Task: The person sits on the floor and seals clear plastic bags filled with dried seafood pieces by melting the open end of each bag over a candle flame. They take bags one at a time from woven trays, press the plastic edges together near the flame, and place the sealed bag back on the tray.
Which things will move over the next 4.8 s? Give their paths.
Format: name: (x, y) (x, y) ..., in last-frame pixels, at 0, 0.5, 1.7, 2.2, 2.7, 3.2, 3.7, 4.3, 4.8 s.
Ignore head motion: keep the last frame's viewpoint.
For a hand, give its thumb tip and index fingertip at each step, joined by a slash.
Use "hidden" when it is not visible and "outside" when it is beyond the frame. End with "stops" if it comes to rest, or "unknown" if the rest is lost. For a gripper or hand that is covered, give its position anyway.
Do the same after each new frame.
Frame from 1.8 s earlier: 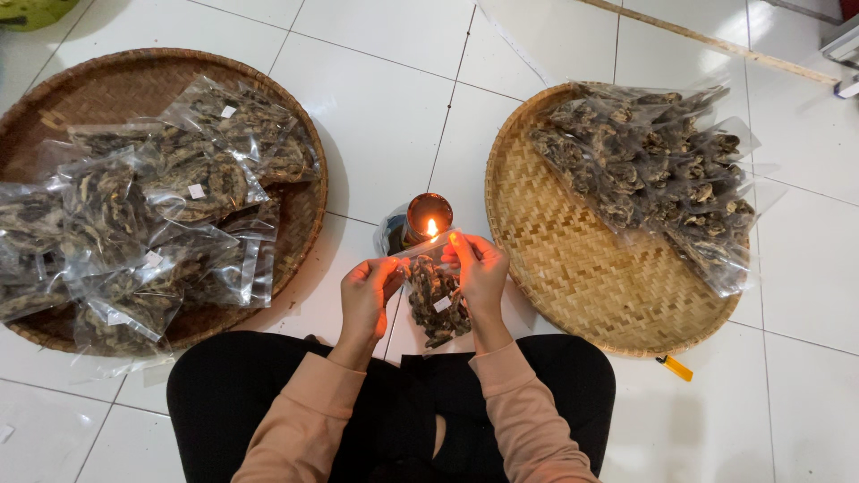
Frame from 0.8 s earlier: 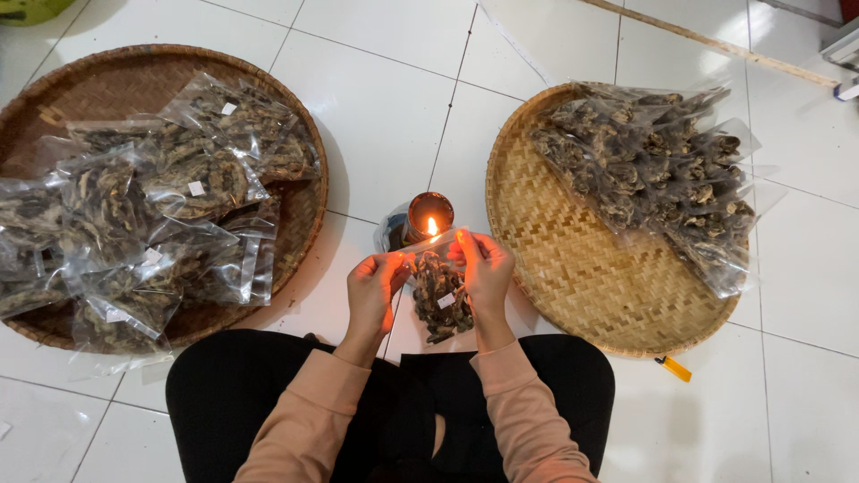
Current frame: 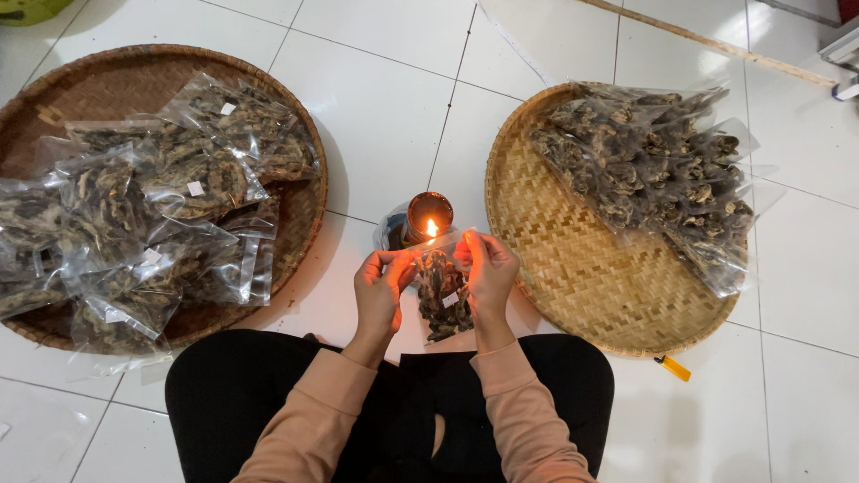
clear plastic bag of dried seafood: (443, 290) (445, 288) (438, 288) (440, 287) (445, 287) (454, 284) (462, 283) (466, 281) (470, 281)
left hand: (402, 255)/(405, 258) (404, 255)/(407, 258) (390, 259)/(395, 260) (392, 256)/(399, 258) (400, 255)/(406, 256) (411, 252)/(415, 253) (420, 247)/(426, 247) (427, 244)/(433, 245) (430, 244)/(437, 244)
right hand: (473, 234)/(466, 234) (475, 233)/(468, 233) (465, 232)/(458, 236) (469, 230)/(462, 233) (474, 231)/(468, 232) (484, 229)/(478, 230) (494, 228)/(489, 231) (501, 227)/(495, 228) (506, 226)/(500, 228)

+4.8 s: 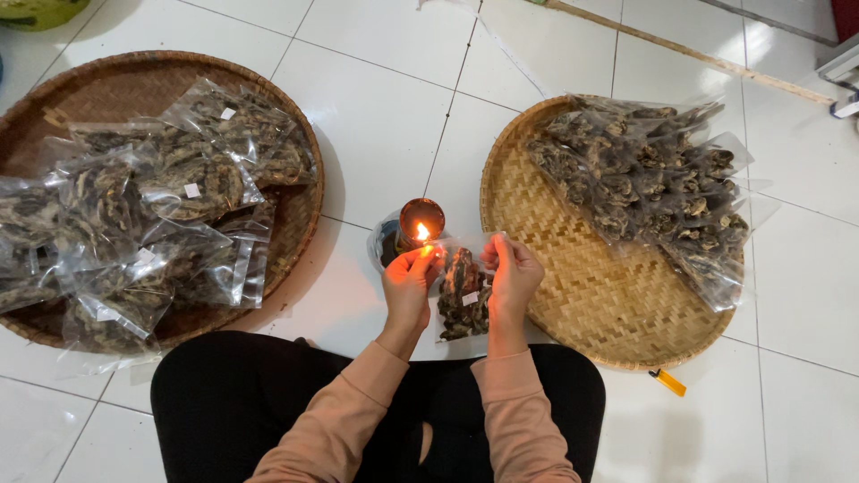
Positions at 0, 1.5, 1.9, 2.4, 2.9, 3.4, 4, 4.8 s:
clear plastic bag of dried seafood: (464, 290) (450, 287) (441, 288) (431, 287) (423, 292) (426, 291) (438, 288) (456, 284)
left hand: (425, 251)/(432, 252) (406, 251)/(411, 250) (396, 254)/(400, 252) (385, 256)/(389, 254) (375, 265)/(379, 263) (380, 262)/(382, 262) (393, 254)/(395, 253) (412, 246)/(420, 245)
right hand: (502, 236)/(496, 238) (484, 234)/(478, 234) (474, 234)/(468, 235) (462, 233)/(456, 233) (450, 235)/(442, 237) (453, 234)/(447, 237) (467, 230)/(461, 235) (487, 227)/(481, 232)

